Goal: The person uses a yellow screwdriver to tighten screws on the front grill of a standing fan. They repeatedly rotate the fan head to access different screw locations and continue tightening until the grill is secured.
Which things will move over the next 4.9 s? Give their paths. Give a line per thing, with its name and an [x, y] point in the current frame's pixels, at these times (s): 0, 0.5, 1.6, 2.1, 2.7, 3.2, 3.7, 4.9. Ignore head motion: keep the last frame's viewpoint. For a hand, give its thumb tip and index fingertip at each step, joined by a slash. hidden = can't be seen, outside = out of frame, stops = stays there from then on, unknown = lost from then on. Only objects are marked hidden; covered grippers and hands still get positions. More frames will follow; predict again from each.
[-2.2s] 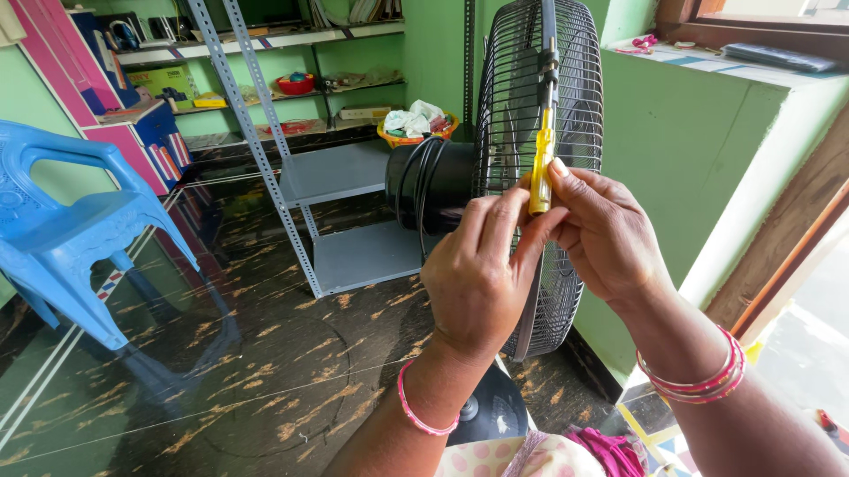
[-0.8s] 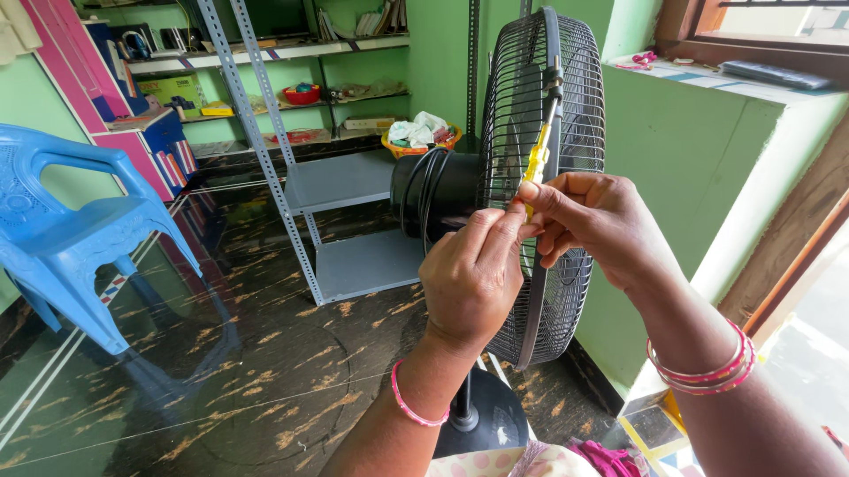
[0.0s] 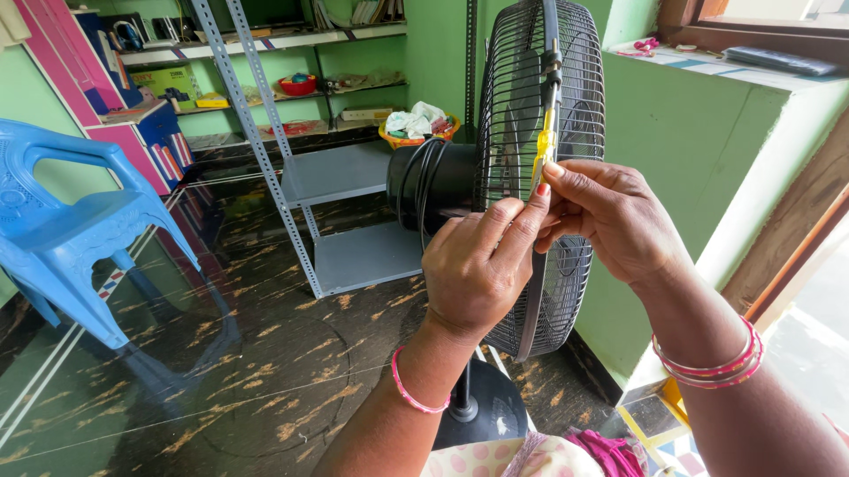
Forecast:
yellow screwdriver: [545, 143] [547, 152] [583, 155] [576, 256] [568, 359] [645, 305] [623, 161] [599, 157]
black standing fan: [515, 179] [515, 179] [515, 179] [515, 179] [570, 279] [538, 168] [521, 163] [495, 175]
left hand: [521, 218]/[543, 185] [539, 220]/[542, 204] [574, 235]/[553, 201] unknown
right hand: [557, 166]/[536, 190] [544, 175]/[539, 190] [595, 174]/[564, 170] [544, 263]/[504, 272] [605, 396]/[579, 370] [678, 320]/[678, 297] [634, 188]/[643, 150] [597, 172]/[608, 144]

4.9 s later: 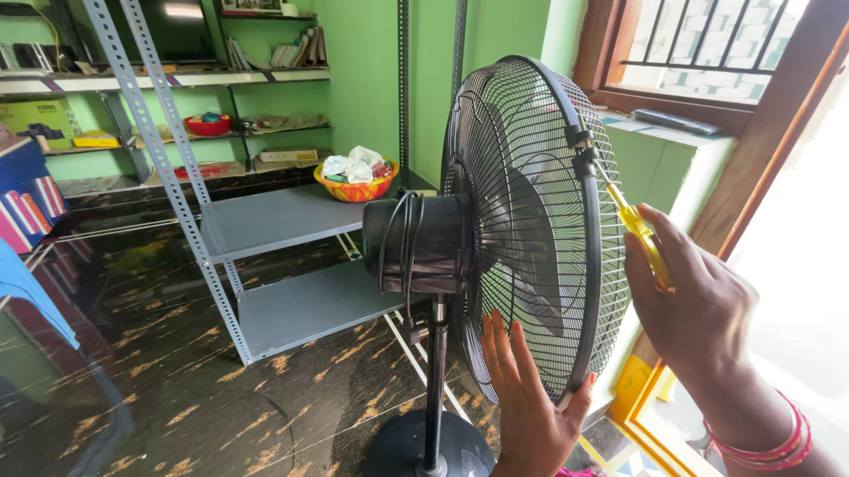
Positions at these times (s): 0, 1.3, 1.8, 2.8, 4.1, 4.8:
yellow screwdriver: [634, 223] [615, 203] [643, 226] [626, 217] [612, 208] [597, 221]
black standing fan: [515, 238] [512, 238] [515, 235] [515, 239] [507, 243] [490, 249]
left hand: [591, 380]/[513, 325] [591, 376]/[524, 319] [587, 381]/[519, 329] [584, 387]/[517, 333] [584, 384]/[519, 333] [574, 393]/[508, 344]
right hand: [631, 237]/[646, 212] [638, 210]/[636, 220] [632, 244]/[646, 231] [624, 237]/[644, 241] [636, 212]/[650, 236] [602, 232]/[583, 252]

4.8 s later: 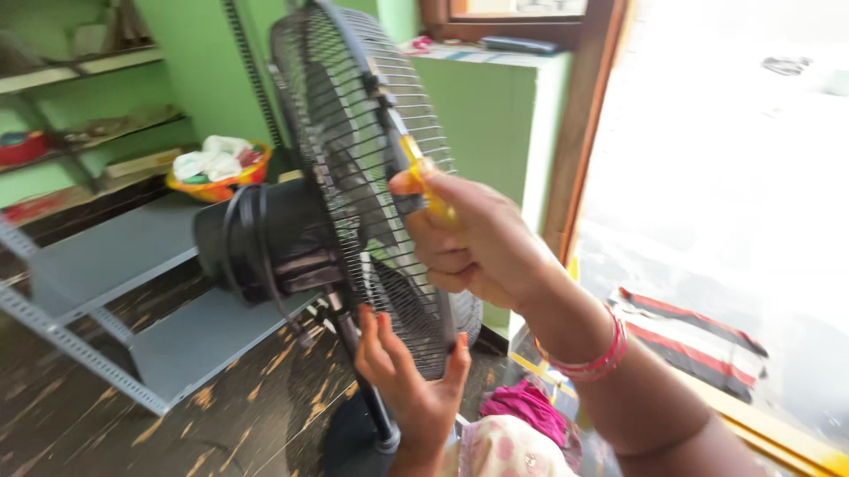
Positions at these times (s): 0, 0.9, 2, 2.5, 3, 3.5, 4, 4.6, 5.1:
yellow screwdriver: [418, 166] [429, 142] [438, 164] [420, 139] [423, 147] [463, 176] [451, 162] [442, 151] [424, 135]
black standing fan: [365, 212] [367, 208] [352, 192] [371, 209] [368, 213] [371, 205] stops
left hand: [463, 338]/[384, 315] [465, 326]/[390, 303] [458, 338]/[378, 311] [467, 330]/[388, 304] [467, 326]/[390, 304] [468, 333]/[394, 308] [470, 334]/[395, 310] [471, 335]/[395, 310] [469, 326]/[395, 300]
right hand: [425, 177]/[414, 203] [451, 147]/[448, 181] [434, 184]/[454, 156] [438, 154]/[446, 189] [446, 143]/[457, 167] [457, 197]/[473, 176] [451, 178]/[460, 162] [445, 167]/[458, 162] [430, 150]/[437, 183]

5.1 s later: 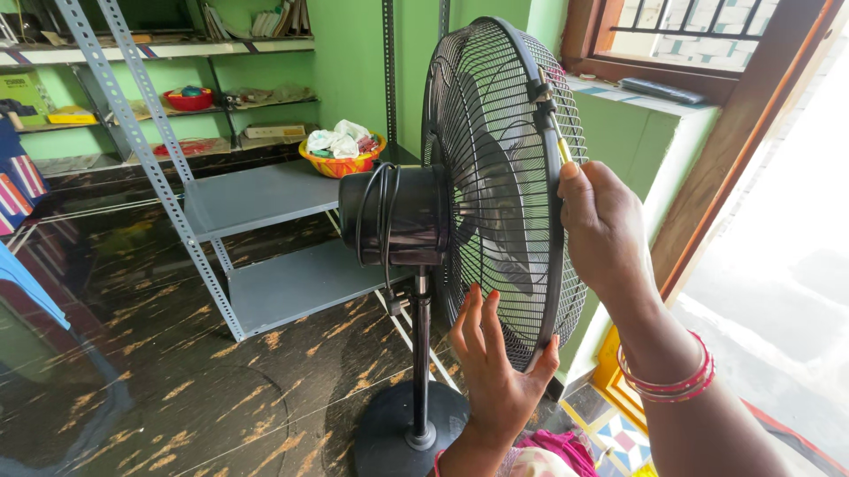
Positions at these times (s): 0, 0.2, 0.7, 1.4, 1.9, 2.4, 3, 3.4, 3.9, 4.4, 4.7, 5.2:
yellow screwdriver: [564, 151] [563, 150] [564, 157] [558, 189] [583, 239] [568, 294] [549, 319] [579, 307] [604, 232] [579, 191] [585, 185] [570, 176]
black standing fan: [486, 205] [487, 206] [485, 207] [494, 208] [541, 195] [554, 203] [540, 213] [499, 205] stops
left hand: [551, 340]/[491, 293] [551, 339]/[489, 293] [551, 338]/[492, 294] [542, 345]/[483, 301] [506, 216]/[499, 170] [535, 118]/[551, 83] [522, 111]/[539, 82] [513, 122]/[510, 82] [534, 254]/[517, 198] [538, 265]/[519, 206] [543, 261]/[527, 204] [553, 273]/[532, 236]
right hand: [567, 165]/[562, 197] [580, 165]/[566, 192] [582, 159]/[579, 181] [580, 197]/[567, 216] [609, 260]/[575, 255] [585, 306]/[566, 304] [563, 328]/[548, 329] [595, 315]/[578, 306] [611, 250]/[614, 219] [585, 205]/[590, 188] [586, 195]/[597, 182] [568, 187]/[588, 184]

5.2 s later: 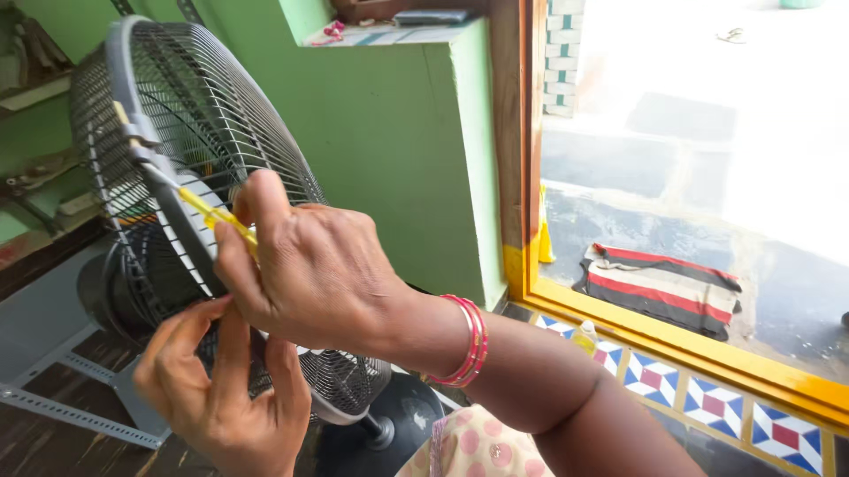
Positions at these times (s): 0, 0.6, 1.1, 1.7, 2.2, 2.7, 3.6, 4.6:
yellow screwdriver: [215, 217] [205, 226] [210, 230] [210, 241] [197, 235] [199, 222] [203, 229] [210, 226]
left hand: [286, 318]/[239, 290] [301, 316]/[257, 321] [275, 299]/[261, 315] [261, 307]/[238, 327] [231, 302]/[242, 307] [227, 295]/[281, 311] [257, 296]/[262, 309] [238, 296]/[253, 312]
right hand: [219, 231]/[252, 213] [218, 251]/[250, 239] [213, 232]/[246, 226] [197, 243]/[241, 260] [195, 261]/[239, 272] [206, 244]/[244, 273] [209, 245]/[240, 271] [199, 270]/[273, 261]

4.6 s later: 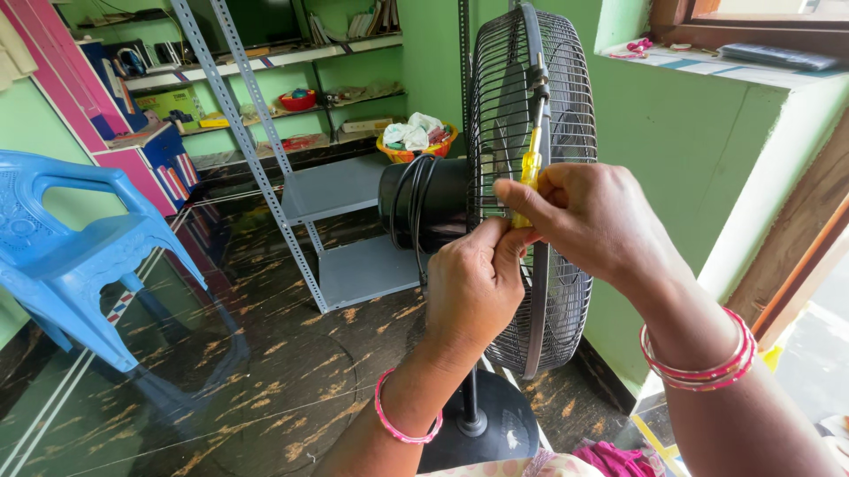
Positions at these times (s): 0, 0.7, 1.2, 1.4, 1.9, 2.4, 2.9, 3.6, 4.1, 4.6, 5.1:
yellow screwdriver: [531, 166] [535, 160] [536, 157] [539, 158] [536, 157] [539, 155] [533, 155] [529, 156] [531, 155] [532, 157] [544, 152]
left hand: [529, 223]/[524, 242] [546, 220]/[533, 245] [546, 218]/[523, 234] [559, 219]/[524, 235] [565, 215]/[533, 241] [568, 218]/[533, 237] [552, 218]/[535, 182] [523, 229]/[544, 201] [528, 243]/[551, 212] [537, 220]/[536, 192] [556, 229]/[570, 196]
right hand: [504, 194]/[545, 214] [534, 168]/[527, 207] [539, 157]/[537, 202] [549, 158]/[536, 198] [558, 156]/[536, 187] [552, 150]/[537, 185] [553, 154]/[523, 179] [547, 164]/[517, 185] [543, 166]/[506, 174] [550, 167]/[512, 174] [560, 167]/[540, 190]

